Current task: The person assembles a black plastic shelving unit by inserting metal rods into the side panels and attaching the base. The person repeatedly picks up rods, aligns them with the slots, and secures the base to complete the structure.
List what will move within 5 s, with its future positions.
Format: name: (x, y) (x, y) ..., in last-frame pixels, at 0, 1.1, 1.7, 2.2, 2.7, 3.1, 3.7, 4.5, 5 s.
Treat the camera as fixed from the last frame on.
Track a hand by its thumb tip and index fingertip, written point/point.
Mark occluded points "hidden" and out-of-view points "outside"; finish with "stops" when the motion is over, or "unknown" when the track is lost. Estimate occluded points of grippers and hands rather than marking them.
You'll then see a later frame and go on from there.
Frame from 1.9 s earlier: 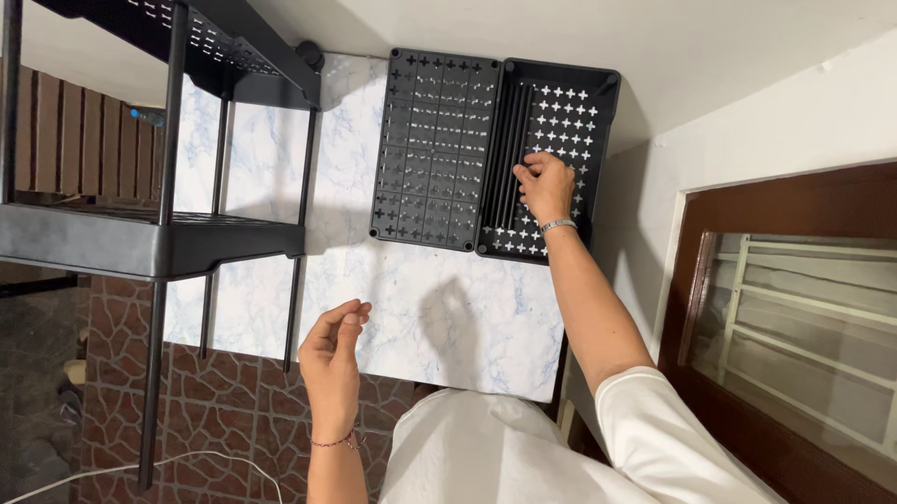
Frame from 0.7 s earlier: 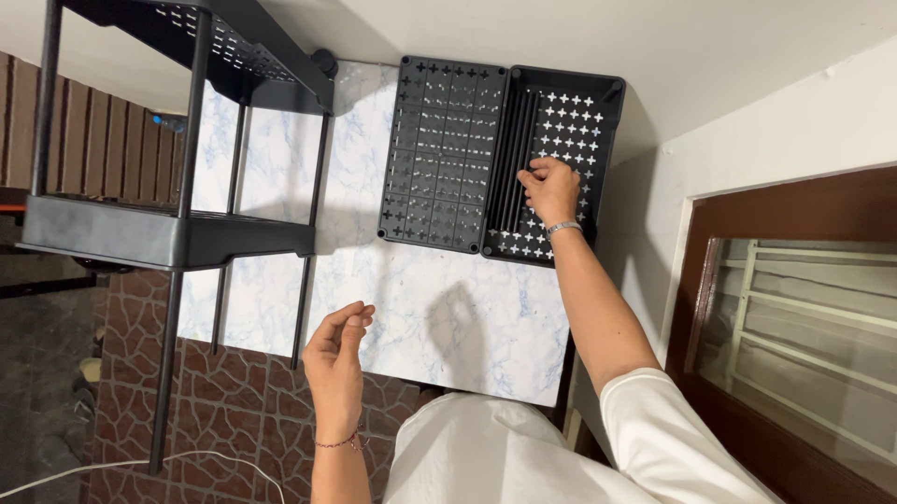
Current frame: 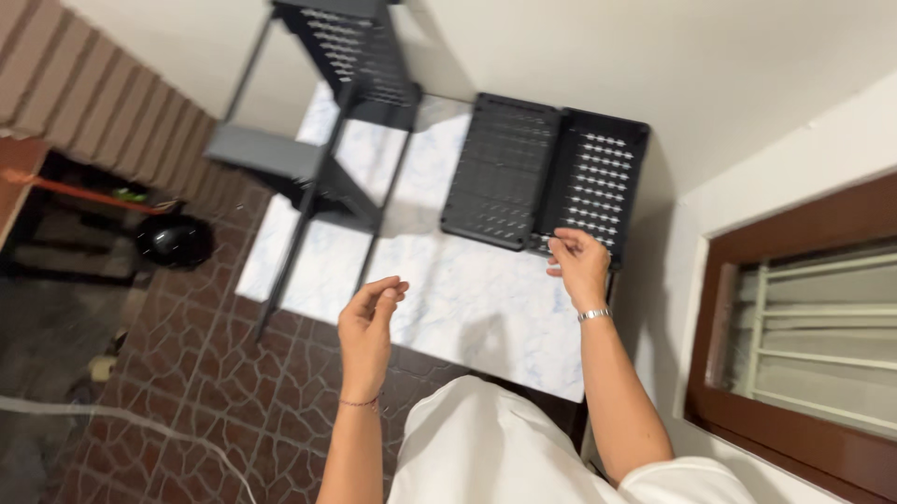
left hand: (393, 290)/(398, 280) outside outside outside outside outside outside (50, 317)/(70, 306) (80, 250)/(75, 229)
right hand: (551, 241)/(555, 232) outside outside (53, 477)/(58, 473) (51, 442)/(55, 437) (56, 442)/(63, 433) (151, 382)/(159, 371) (216, 306)/(213, 303) (176, 317)/(188, 301)

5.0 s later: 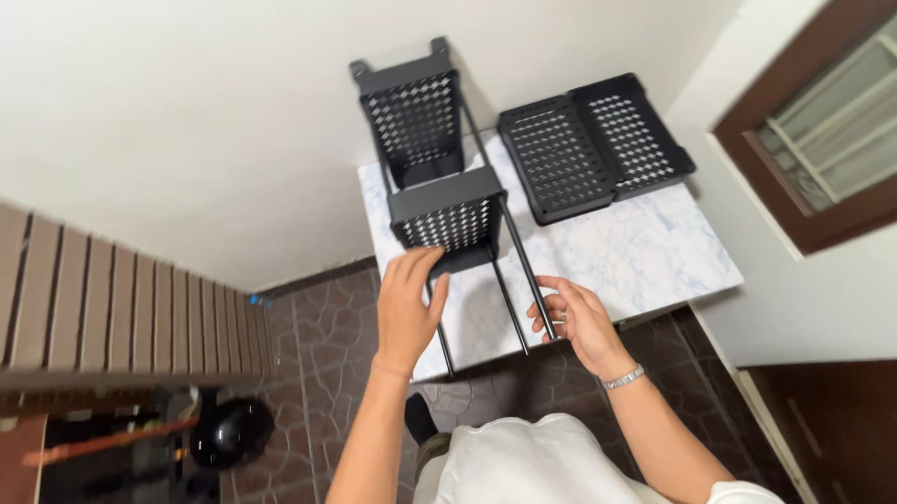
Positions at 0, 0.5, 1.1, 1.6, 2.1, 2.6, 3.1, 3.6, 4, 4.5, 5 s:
black metal rod: (527, 269) (549, 260) (552, 243) (542, 245) (533, 254) (528, 262) (528, 255) (530, 259) (524, 262) (516, 253) (521, 271)
black plastic shelving unit with wheels: (432, 179) (441, 168) (447, 161) (430, 164) (430, 170) stops
left hand: (444, 279)/(437, 254) (503, 205)/(532, 174) (501, 200)/(526, 173) (496, 193)/(520, 175) (491, 203)/(518, 170) (486, 201)/(497, 158) (491, 199)/(497, 158) (491, 203)/(500, 161) (486, 208)/(499, 165) (488, 214)/(499, 166) (489, 217)/(503, 166)
right hand: (563, 281)/(534, 283) (569, 303)/(537, 304) (575, 300)/(559, 324) (559, 311)/(568, 319) (552, 285)/(530, 302) (517, 218)/(498, 227) (531, 237)/(517, 233) (529, 249)/(514, 250) (518, 256)/(512, 270) (513, 262)/(517, 260) (539, 282)/(515, 274)

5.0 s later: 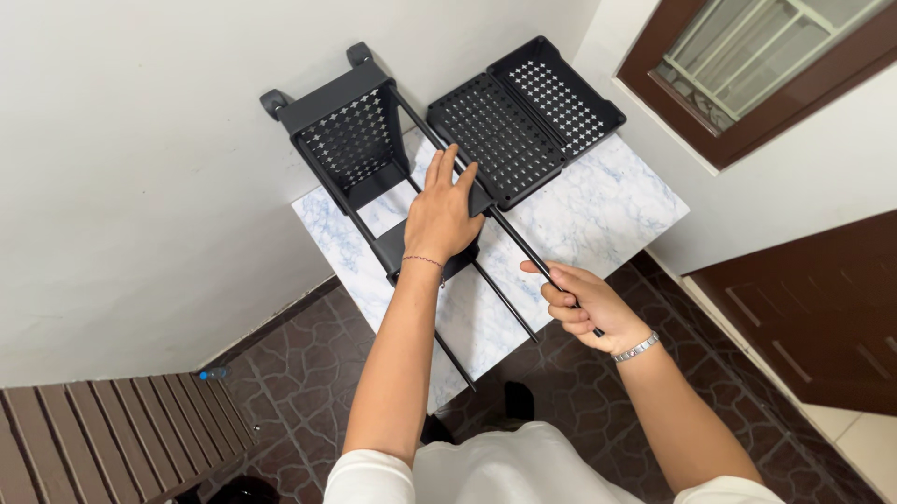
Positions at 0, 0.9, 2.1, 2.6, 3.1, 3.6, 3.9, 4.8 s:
right hand: (553, 271)/(523, 270) (568, 295)/(539, 286) (579, 306)/(545, 296) (563, 310)/(559, 282) (575, 309)/(554, 284) (570, 293)/(539, 272) (557, 293)/(529, 269) (584, 307)/(551, 300)

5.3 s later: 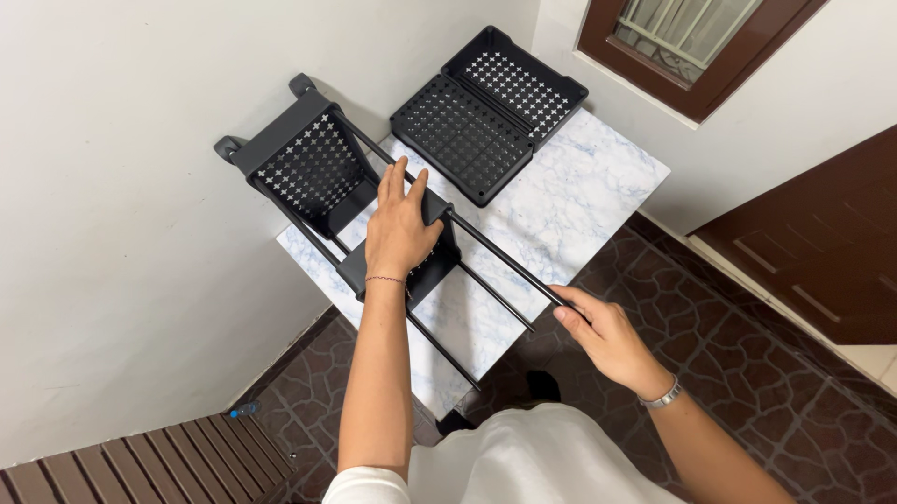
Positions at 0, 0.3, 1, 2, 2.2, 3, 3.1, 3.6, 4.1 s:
black metal rod: (514, 266) (519, 271) (556, 278) (586, 323) (618, 316) (666, 337) (651, 334) (577, 491) outside
black plastic shelving unit with wheels: (353, 217) (352, 216) (355, 213) (348, 217) (349, 218) (370, 244) stops
left hand: (433, 227)/(423, 172) (431, 227)/(421, 172) (432, 226)/(422, 170) (426, 228)/(416, 173) (426, 221)/(416, 173) (515, 247)/(514, 218) (597, 304)/(574, 256) outside/(496, 479) outside
right hand: (557, 310)/(551, 290) (557, 320)/(558, 292) (567, 289)/(568, 280) (555, 315)/(554, 318) (585, 309)/(582, 311) (635, 346)/(626, 339) (626, 355)/(618, 356) (653, 493)/(632, 473) outside

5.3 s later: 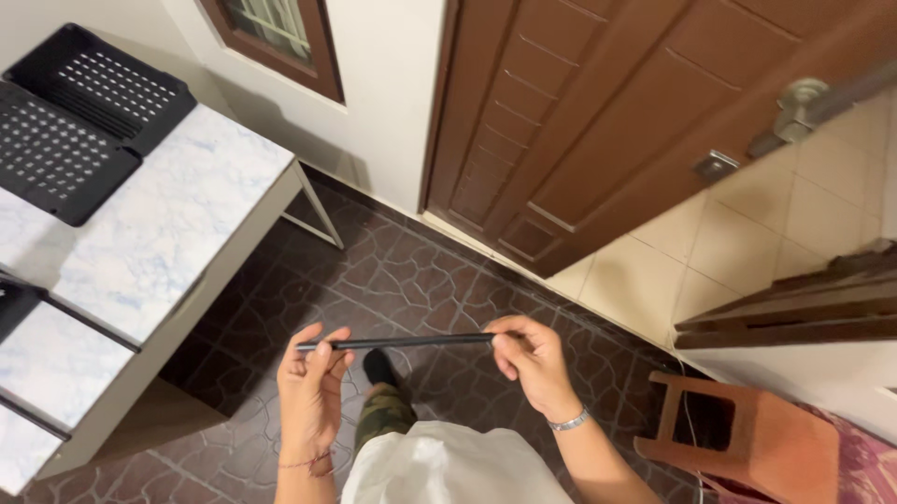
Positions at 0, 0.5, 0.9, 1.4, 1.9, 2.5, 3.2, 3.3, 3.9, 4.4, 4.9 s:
black metal rod: (399, 342) (409, 249) (339, 215) (279, 128) (220, 56) (101, 53) (96, 73) (95, 73) (90, 73) (88, 70) (72, 57)
left hand: (327, 345)/(323, 327) (337, 271)/(339, 265) (303, 274)/(308, 264) (268, 181)/(266, 177) (139, 195)/(108, 214) stops
right hand: (498, 338)/(491, 333) (472, 241)/(474, 229) (345, 226)/(344, 220) (285, 141)/(282, 139) (233, 72)/(233, 73) (114, 63)/(116, 59) (108, 81)/(107, 74) (106, 81)/(105, 74) (101, 80)/(101, 74) (97, 76)/(96, 70) (93, 45)/(88, 44)

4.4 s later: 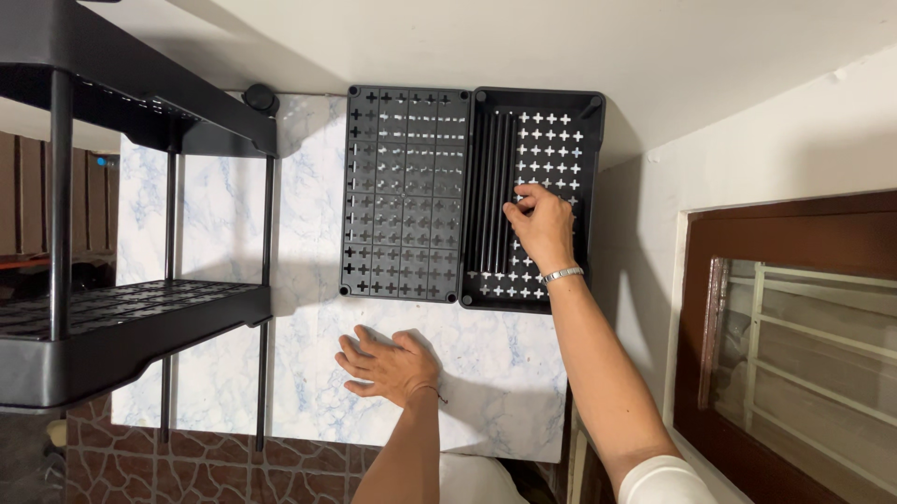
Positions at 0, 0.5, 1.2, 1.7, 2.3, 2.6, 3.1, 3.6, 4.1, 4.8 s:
left hand: (397, 337)/(356, 328) (397, 337)/(357, 328) (392, 330)/(351, 321) (405, 342)/(388, 320) outside outside outside outside outside outside
right hand: (507, 204)/(516, 189) (540, 208)/(539, 195) (545, 394)/(549, 375) (546, 471)/(555, 432) outside outside outside outside (270, 501)/(268, 477) outside/(159, 497)

